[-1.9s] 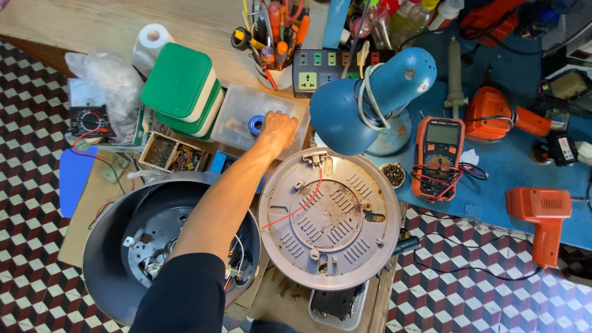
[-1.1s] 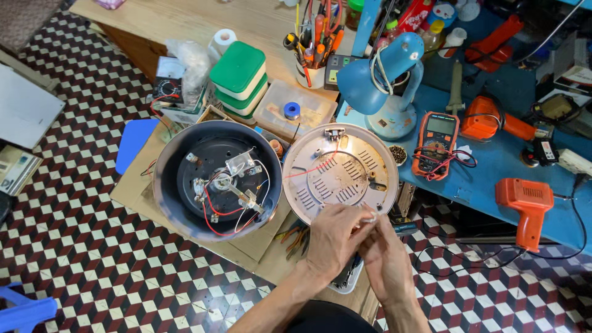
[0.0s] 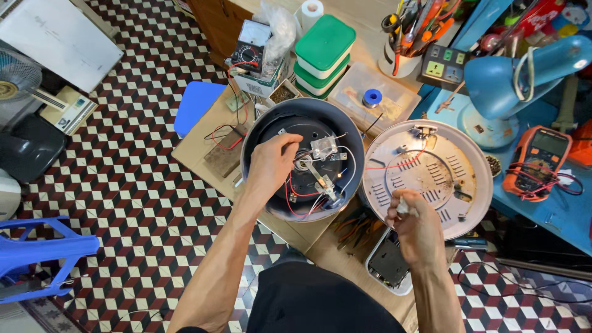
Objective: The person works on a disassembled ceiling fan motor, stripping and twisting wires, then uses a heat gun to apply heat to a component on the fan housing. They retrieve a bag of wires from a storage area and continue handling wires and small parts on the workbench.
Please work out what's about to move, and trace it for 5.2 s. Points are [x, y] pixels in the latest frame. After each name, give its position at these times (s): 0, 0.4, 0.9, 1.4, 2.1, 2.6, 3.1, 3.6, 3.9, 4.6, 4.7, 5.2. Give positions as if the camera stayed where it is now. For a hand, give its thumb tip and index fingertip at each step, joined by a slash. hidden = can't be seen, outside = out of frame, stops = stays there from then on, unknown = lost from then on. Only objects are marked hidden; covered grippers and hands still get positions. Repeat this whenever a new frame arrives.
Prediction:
small crumpled white wad: [403, 205] [342, 176] hidden hidden hidden hidden hidden [415, 246] [422, 237] [442, 270] [449, 270] [443, 276]
left hand: [296, 145]/[298, 139] [314, 161]/[314, 157] [329, 160]/[330, 154] [329, 162]/[330, 158] [350, 158]/[351, 151] [344, 162]/[350, 155] [345, 166]/[346, 147] [408, 247]/[419, 234] [413, 234]/[416, 230] [441, 276]/[440, 268] [445, 273]/[442, 266] [435, 270]/[439, 280]
right hand: [408, 195]/[397, 193] [339, 154]/[333, 156] [345, 153]/[339, 152] [359, 150]/[354, 151] [358, 152]/[358, 152] [360, 160]/[360, 157] [396, 181]/[385, 181] [444, 250]/[406, 226] [466, 268]/[420, 241] [469, 282]/[427, 257] [477, 287]/[434, 259] [440, 287]/[451, 268]

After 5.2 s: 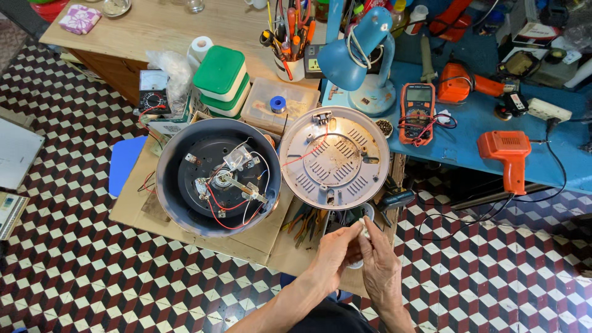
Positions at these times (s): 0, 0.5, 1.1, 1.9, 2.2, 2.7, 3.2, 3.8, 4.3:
small crumpled white wad: [364, 228] [378, 258] [333, 255] [335, 267] [328, 285] [308, 271] [293, 247] [118, 220] hidden
left hand: [356, 225]/[363, 232] [319, 237]/[327, 235] [293, 242]/[303, 240] [306, 265]/[313, 254] [322, 285]/[329, 273] [305, 267]/[310, 258] [286, 243]/[294, 234] [108, 218]/[116, 216] [150, 177]/[161, 175]
right hand: [361, 237]/[367, 218] [383, 248]/[377, 253] [340, 252]/[336, 247] [344, 266]/[341, 265] [337, 276]/[331, 278] [336, 289]/[333, 278] [328, 242]/[322, 237] [283, 192]/[279, 186] [213, 182]/[221, 176]

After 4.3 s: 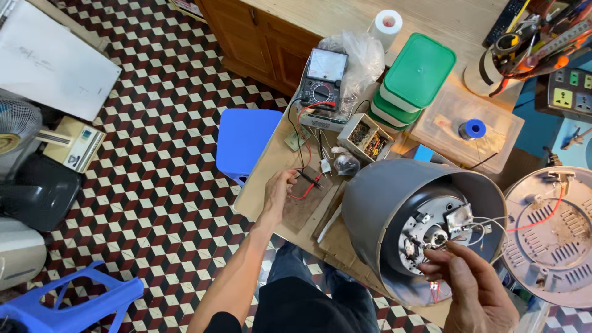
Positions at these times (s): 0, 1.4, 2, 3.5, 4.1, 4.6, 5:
looped white wire: hidden [324, 156] [304, 175] [318, 172] stops
left hand: [289, 177]/[296, 173] [312, 158]/[311, 156] [280, 175]/[281, 178] [370, 158]/[369, 157] [373, 161]/[372, 161] [377, 157]/[377, 157] [374, 157]/[373, 157]
right hand: [459, 261]/[453, 246] [361, 271]/[360, 261] [308, 227]/[317, 214] [295, 248]/[296, 244] stops

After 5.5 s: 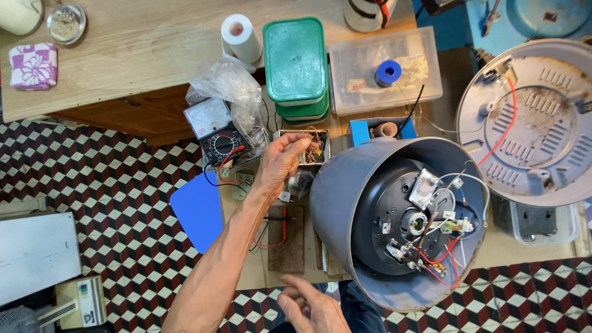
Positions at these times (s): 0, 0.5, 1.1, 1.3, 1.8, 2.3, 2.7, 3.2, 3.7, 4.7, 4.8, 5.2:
thin bare copper wire: [311, 135] [488, 195] outside [587, 166] [562, 83] [523, 67] [508, 66] [511, 69] [515, 68] [523, 65] stops
left hand: [304, 141]/[308, 138] [466, 216]/[469, 196] outside [591, 178]/[577, 168] [568, 99]/[554, 85] [519, 75]/[510, 69] [512, 77]/[501, 73] [509, 77]/[500, 75] [506, 81]/[502, 80] [525, 73]/[515, 72] [516, 74]/[505, 74] [523, 72]/[510, 73]
right hand: [286, 299]/[287, 278] [539, 219]/[506, 198] outside outside [584, 75]/[567, 69] [542, 54]/[527, 52] [519, 57]/[506, 55] [526, 57]/[506, 58] [536, 57]/[521, 56] [539, 57]/[518, 58] [542, 57]/[521, 59] [537, 72]/[522, 71]

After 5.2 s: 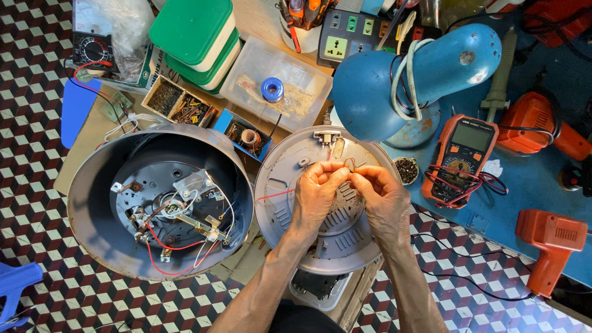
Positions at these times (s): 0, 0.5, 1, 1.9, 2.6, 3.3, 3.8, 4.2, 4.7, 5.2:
thin bare copper wire: [351, 166] [356, 173] [348, 180] [345, 184] [348, 187] [347, 189] [349, 185] [346, 182] [342, 184] [340, 186]
left hand: [345, 170]/[346, 166] [347, 172]/[348, 170] [335, 172]/[342, 172] [335, 176]/[343, 178] [339, 178]/[345, 186] [338, 185]/[338, 182] [332, 180]/[334, 181] [333, 180]/[343, 176] [333, 182]/[336, 176] [332, 183]/[337, 177]
right hand: [356, 177]/[354, 170] [359, 179]/[366, 171] [360, 188]/[351, 185] [359, 194]/[354, 204] [357, 197]/[349, 199] [352, 198]/[355, 202] [366, 189]/[364, 190] [356, 190]/[358, 187] [358, 186]/[350, 177] [345, 196]/[340, 188]

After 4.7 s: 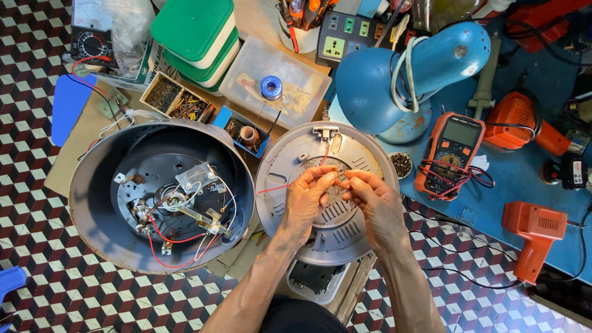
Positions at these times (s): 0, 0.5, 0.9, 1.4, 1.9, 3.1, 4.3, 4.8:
left hand: [331, 177]/[333, 171] [330, 178]/[334, 173] [333, 180]/[338, 176] [331, 177]/[330, 173] [331, 174]/[331, 167] [334, 181]/[330, 175] [328, 186]/[330, 178] [328, 189]/[330, 185]
right hand: [355, 180]/[347, 172] [342, 190]/[337, 183] [348, 185]/[344, 190] [354, 182]/[349, 176] [358, 176]/[348, 175] [344, 187]/[346, 176] [339, 189]/[339, 177] [348, 188]/[339, 188]

